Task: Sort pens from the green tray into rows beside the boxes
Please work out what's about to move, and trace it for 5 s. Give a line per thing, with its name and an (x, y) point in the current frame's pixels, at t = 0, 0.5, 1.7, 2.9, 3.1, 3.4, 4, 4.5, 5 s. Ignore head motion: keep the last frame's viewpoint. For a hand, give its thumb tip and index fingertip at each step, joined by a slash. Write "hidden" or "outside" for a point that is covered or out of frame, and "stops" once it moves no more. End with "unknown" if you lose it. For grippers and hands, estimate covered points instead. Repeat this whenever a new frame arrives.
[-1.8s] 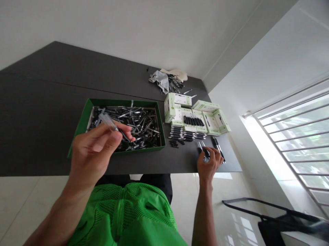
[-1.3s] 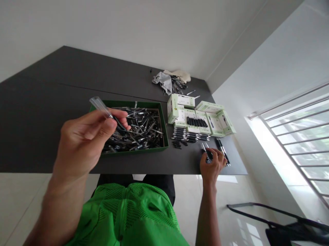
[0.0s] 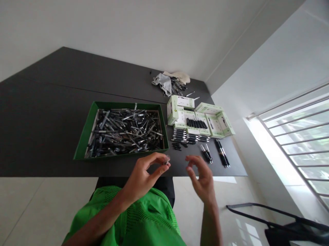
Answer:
bunch of clear pen barrels with black grips: (166, 161) (168, 162) hidden (150, 163) (110, 132) (97, 125) (97, 124) (95, 124) (100, 125)
short pen barrel with black grip: hidden (172, 167) (202, 152) (205, 155) stops
left hand: (169, 165)/(169, 162) (172, 164)/(173, 163) (172, 169)/(176, 164) (149, 159)/(159, 161) (110, 132)/(116, 126) (99, 122)/(105, 125) (95, 119)/(102, 121) (94, 119)/(101, 121) (101, 121)/(107, 123)
right hand: (186, 166)/(185, 159) (170, 171)/(171, 169) (204, 155)/(203, 154) (151, 169)/(149, 164) (161, 147)/(155, 147) (150, 134)/(144, 132) (141, 130)/(138, 131) (134, 132)/(131, 132) (183, 129)/(177, 130)

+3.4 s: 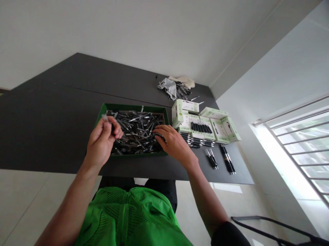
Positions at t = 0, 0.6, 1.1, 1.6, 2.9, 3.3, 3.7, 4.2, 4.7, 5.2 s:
bunch of clear pen barrels with black grips: (109, 124) (109, 124) (107, 124) (112, 125) (103, 123) (101, 122) (101, 122) (100, 123) (103, 120) hidden
thin black pen refill: hidden hidden hidden hidden hidden hidden hidden hidden (140, 112) (133, 103)
left hand: (112, 122)/(116, 125) (108, 119)/(113, 122) (108, 119)/(113, 121) (113, 121)/(117, 123) (101, 121)/(107, 122) (99, 120)/(105, 121) (99, 120)/(106, 122) (99, 121)/(106, 122) (106, 119)/(111, 121) (123, 125)/(127, 119)
right hand: (156, 136)/(151, 133) (147, 131)/(144, 132) (141, 133)/(138, 133) (189, 132)/(183, 133) (150, 119)/(146, 117) (143, 126)/(141, 127) (137, 128)/(136, 132) (135, 134)/(139, 136) (145, 110)/(143, 111) (128, 109)/(126, 105)

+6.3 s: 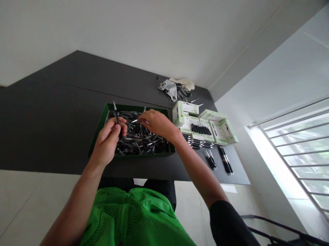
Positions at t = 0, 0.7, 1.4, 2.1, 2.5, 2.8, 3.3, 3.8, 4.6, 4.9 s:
thin black pen refill: (116, 113) (111, 112) (103, 111) (89, 112) (91, 112) (110, 114) (132, 125) (130, 126) (125, 124) (125, 124)
clear pen cap: hidden hidden hidden hidden hidden (138, 120) (141, 120) (136, 122) (129, 117) (129, 118)
left hand: (122, 125)/(126, 123) (118, 123)/(121, 122) (112, 121)/(115, 121) (103, 120)/(107, 121) (104, 120)/(108, 122) (112, 121)/(121, 121) (133, 128)/(133, 138) (132, 129)/(130, 140) (125, 126)/(129, 134) (125, 126)/(129, 134)
right hand: (142, 123)/(138, 123) (136, 131)/(134, 135) (125, 138)/(122, 140) (117, 136)/(120, 139) (119, 142)/(120, 143) (135, 122)/(136, 121) (145, 115)/(141, 116) (139, 119)/(137, 118) (160, 125)/(154, 123) (157, 130)/(153, 130)

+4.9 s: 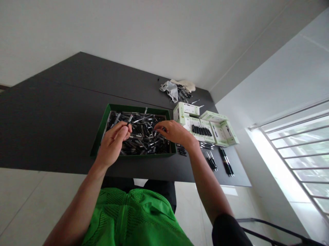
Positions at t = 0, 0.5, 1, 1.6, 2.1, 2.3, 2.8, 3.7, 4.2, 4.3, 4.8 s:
thin black pen refill: (127, 124) (124, 120) (121, 118) (110, 115) (109, 115) (110, 114) (132, 125) (139, 128) stops
clear pen cap: (131, 118) (125, 113) (120, 109) (107, 107) (107, 107) (108, 106) hidden hidden hidden hidden hidden
black and clear pen: hidden hidden hidden hidden hidden (142, 123) (164, 111) (161, 118) (159, 119) (157, 120) (149, 125)
left hand: (127, 126)/(131, 133) (124, 124)/(128, 130) (120, 123)/(127, 127) (113, 121)/(121, 124) (114, 121)/(121, 124) (113, 121)/(121, 124) (131, 127)/(134, 131) (138, 131)/(140, 134) stops
right hand: (158, 130)/(154, 130) (154, 133)/(149, 133) (151, 132)/(147, 134) (137, 127)/(137, 130) (138, 128)/(137, 129) (139, 126)/(137, 124) (165, 110)/(162, 109) (161, 121)/(158, 117) (159, 122)/(157, 118) (157, 123)/(156, 119) (152, 125)/(150, 121)

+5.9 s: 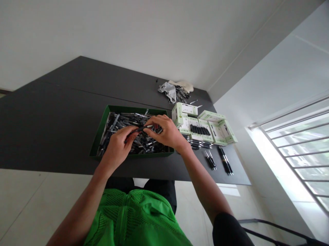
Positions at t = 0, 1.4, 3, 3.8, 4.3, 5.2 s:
black and clear pen: (141, 128) (145, 133) (112, 127) (147, 126) (244, 144) (233, 161)
left hand: (138, 132)/(139, 130) (143, 137)/(144, 135) (115, 129)/(118, 127) (132, 132)/(137, 126) (132, 133)/(134, 123) (134, 133)/(137, 126)
right hand: (144, 130)/(145, 129) (147, 131)/(156, 141) (135, 142)/(133, 137) (156, 135)/(153, 131) (238, 153)/(241, 151) (231, 162)/(230, 163)

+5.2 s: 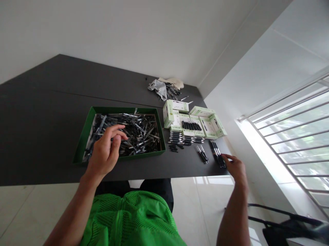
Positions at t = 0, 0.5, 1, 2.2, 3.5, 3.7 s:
short pen barrel with black grip: (202, 155) (202, 155) (202, 155) (202, 150) (163, 167) hidden
left hand: (120, 135)/(124, 127) (120, 135)/(124, 127) (123, 135)/(127, 129) (121, 135)/(126, 129) (162, 171)/(168, 167) (162, 169)/(163, 177)
right hand: (222, 155)/(221, 156) (225, 151)/(223, 148) (182, 146)/(177, 144) (199, 149)/(200, 150) (177, 162)/(174, 166) (208, 150)/(207, 147)

